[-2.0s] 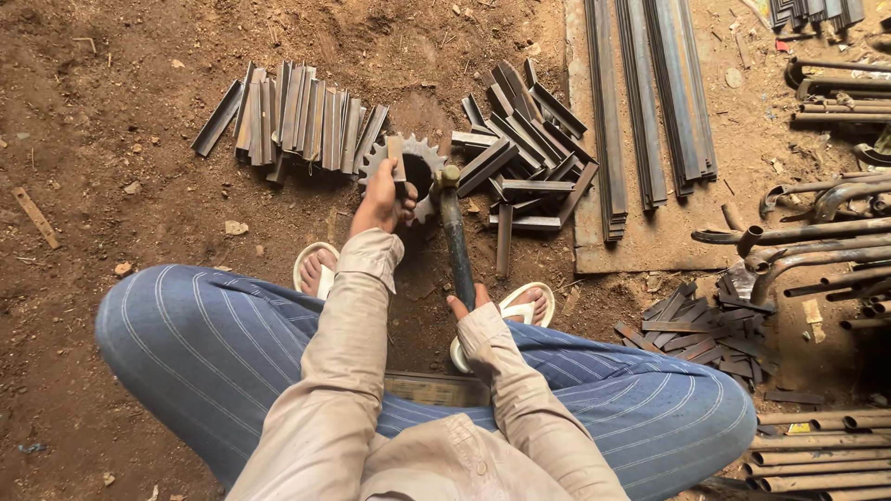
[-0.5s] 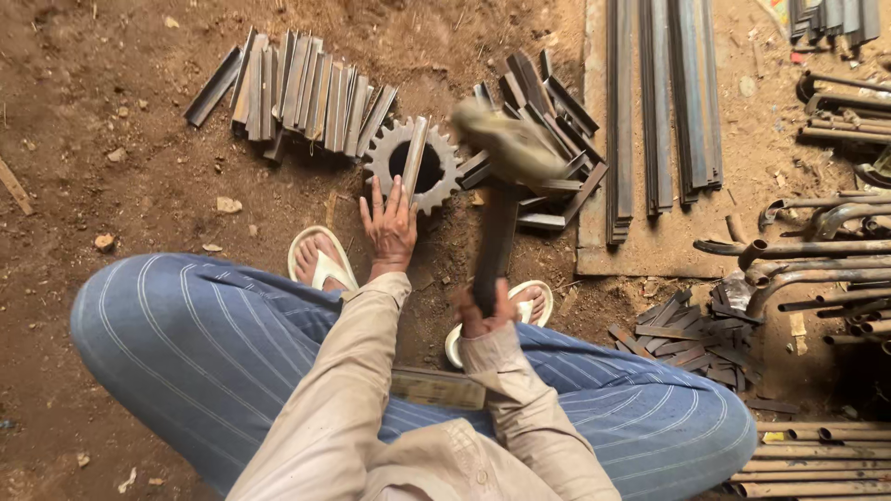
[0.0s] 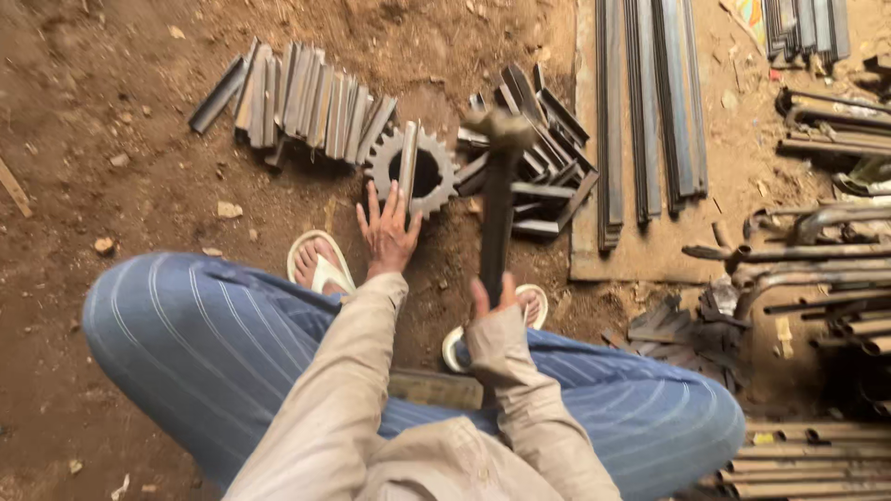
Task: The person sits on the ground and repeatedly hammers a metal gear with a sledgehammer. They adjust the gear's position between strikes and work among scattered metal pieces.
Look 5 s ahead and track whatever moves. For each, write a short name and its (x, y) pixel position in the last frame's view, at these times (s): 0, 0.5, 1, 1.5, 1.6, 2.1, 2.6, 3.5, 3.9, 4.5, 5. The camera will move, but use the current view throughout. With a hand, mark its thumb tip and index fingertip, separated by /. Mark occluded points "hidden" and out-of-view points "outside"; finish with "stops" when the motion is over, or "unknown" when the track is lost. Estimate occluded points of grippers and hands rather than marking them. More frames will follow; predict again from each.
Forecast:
ball-peen hammer: (497, 202) (564, 235) (446, 201) (457, 222) (462, 229) stops
short angle iron piece: (408, 164) (406, 175) (403, 169) (405, 159) (407, 158) (411, 149) (402, 164) (446, 101) (408, 169) (413, 164) (416, 161)
left hand: (420, 220)/(402, 195) (412, 217)/(403, 198) (408, 217)/(400, 197) (405, 172)/(413, 180) (403, 163)/(415, 168) (413, 150)/(423, 166) (408, 179)/(397, 176) (407, 135)/(430, 131) (432, 200)/(406, 186) (406, 161)/(421, 169) (413, 155)/(426, 169)
right hand: (474, 284)/(490, 277) (485, 306)/(494, 299) (446, 270)/(458, 268) (455, 286)/(475, 289) (455, 286)/(473, 289) stops

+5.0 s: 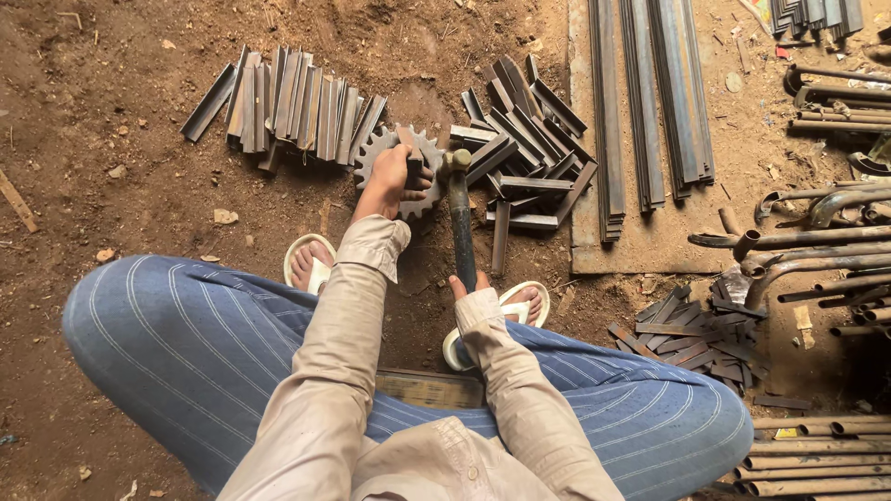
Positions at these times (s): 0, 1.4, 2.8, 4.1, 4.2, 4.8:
ball-peen hammer: (461, 216) (447, 180) (436, 227) (459, 223) stops
short angle iron piece: (409, 153) (409, 169) (400, 167) (541, 242) stops
left hand: (405, 148)/(420, 161) (404, 196)/(393, 196) (389, 193)/(393, 199) (465, 169)/(457, 160) (412, 136)/(405, 133) (330, 160)/(321, 157)
right hand: (452, 277)/(466, 280) (438, 259)/(458, 251) (438, 286)/(456, 281) (457, 277)/(472, 268) (457, 281)/(477, 266) (476, 291)/(488, 246)

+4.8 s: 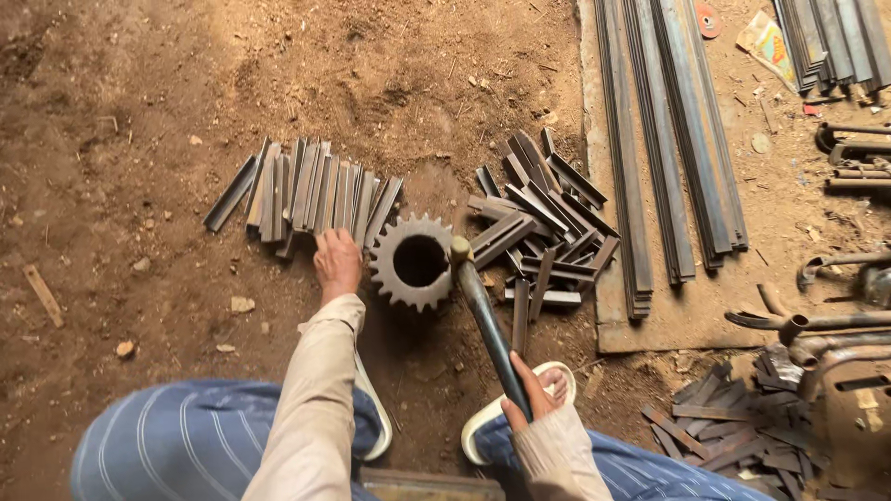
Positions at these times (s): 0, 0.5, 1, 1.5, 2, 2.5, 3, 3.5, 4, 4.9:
ball-peen hammer: (484, 320) (485, 324) (479, 344) (479, 344) (474, 342) (487, 349) (479, 308) (601, 340) (530, 301) (703, 363)
short angle iron piece: hidden hidden hidden (333, 232) (356, 302) (394, 326) (409, 310) (416, 307) (421, 313) (416, 306)
left hand: (354, 243)/(345, 241) (338, 232)/(328, 222) (358, 264)/(346, 259) (351, 253)/(349, 253) (379, 323)/(371, 306) (417, 350)/(390, 335) (421, 331)/(407, 331) (423, 327)/(409, 333) (435, 336)/(408, 340) (426, 326)/(409, 329)
right hand: (504, 403)/(515, 351) (509, 414)/(520, 364) (481, 405)/(496, 351) (459, 401)/(474, 347) (453, 394)/(464, 342) (481, 422)/(501, 366) (466, 356)/(487, 342) (517, 399)/(525, 375) (498, 386)/(506, 380) (549, 396)/(560, 368)

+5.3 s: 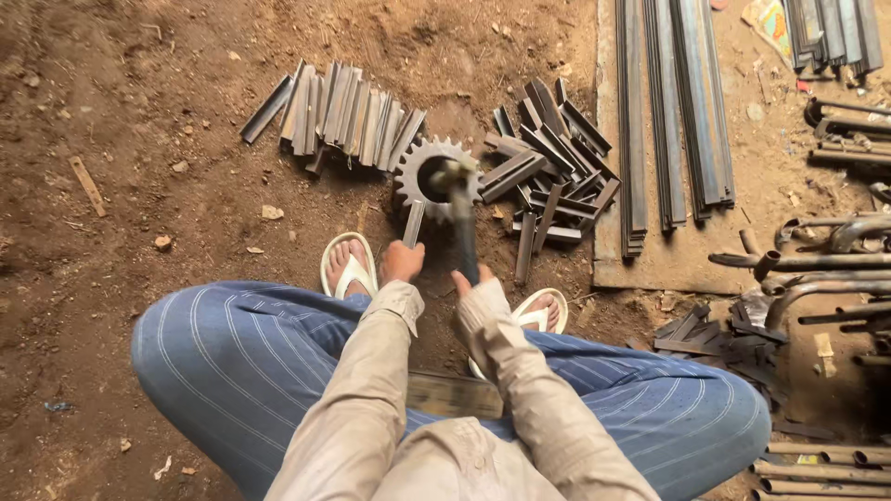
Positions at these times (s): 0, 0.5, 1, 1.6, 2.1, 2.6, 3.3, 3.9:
ball-peen hammer: (461, 220) (482, 230) (524, 213) (509, 204) (514, 207) (478, 242) (491, 239) (493, 238)
short angle iron piece: (414, 225) (434, 165) (420, 227) (416, 227) (416, 225) (431, 202) (424, 164) (440, 161)
left hand: (418, 243)/(402, 247) (381, 171)/(421, 156) (422, 247)/(405, 243) (421, 244)/(403, 241) (421, 245)/(408, 245) (436, 220)/(431, 216) (421, 164)/(426, 167) (437, 173)/(441, 177)
right hand: (454, 277)/(468, 271) (472, 287)/(489, 287) (487, 277)/(497, 281) (480, 270)/(485, 260) (474, 266)/(481, 254) (470, 301)/(488, 296) stops

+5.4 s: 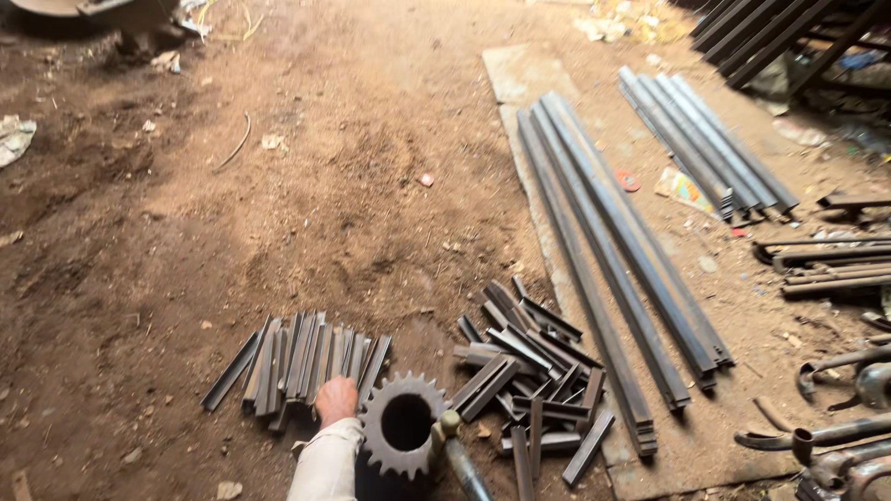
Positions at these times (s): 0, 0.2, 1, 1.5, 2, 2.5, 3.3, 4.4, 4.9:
ball-peen hammer: (462, 462) (462, 465) (463, 474) (463, 481) (478, 435) (504, 405) (602, 409) (452, 424) (484, 428)
short angle iron piece: hidden (340, 359) (387, 424) (408, 437) (415, 416) (422, 437) (419, 435) (418, 428) (411, 375)
left hand: (346, 385)/(347, 391) (343, 376)/(340, 388) (393, 445)/(388, 450) (414, 463)/(391, 461) (412, 470)/(400, 449) (426, 466)/(407, 475) (428, 467)/(409, 467) (426, 456)/(409, 464) (394, 397)/(409, 379)

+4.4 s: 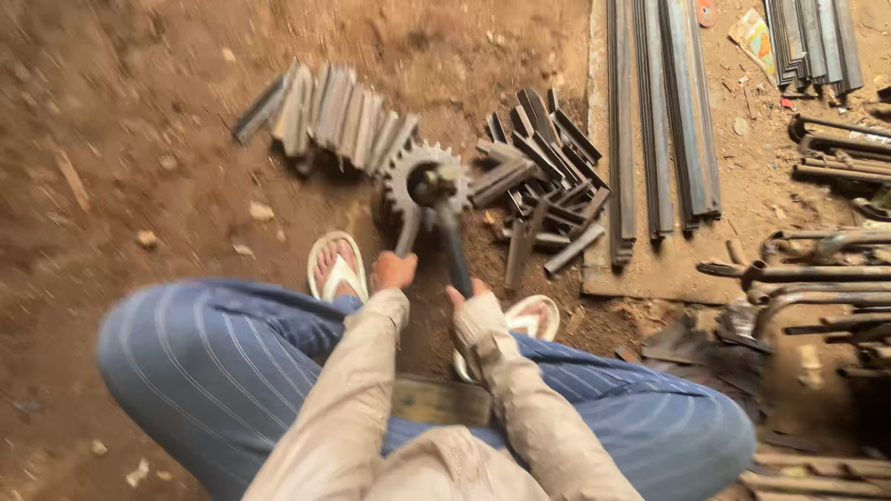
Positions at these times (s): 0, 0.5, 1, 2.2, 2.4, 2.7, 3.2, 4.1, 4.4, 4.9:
ball-peen hammer: (447, 230) (473, 243) (514, 217) (496, 212) (443, 246) (468, 247) (465, 241) (465, 241) (466, 240) (463, 253)
short angle iron piece: (408, 231) (419, 170) (400, 228) (412, 237) (411, 240) (418, 221) (415, 179) (427, 172) (431, 169) (488, 148)
left hand: (412, 255)/(394, 260) (399, 187)/(415, 175) (410, 245)/(393, 250) (416, 260)/(399, 263) (416, 260)/(395, 259) (419, 245)/(403, 240) (413, 192)/(421, 192) (431, 171)/(441, 177) (432, 173)/(441, 180) (470, 199)/(473, 192)
right hand: (451, 290)/(466, 286) (465, 298)/(480, 299) (478, 287)/(490, 274) (455, 282)/(480, 268) (447, 309)/(462, 302) (459, 303)/(476, 305) (456, 297)/(471, 298) (461, 287)/(466, 296) (462, 285)/(464, 293) (455, 284)/(463, 293)

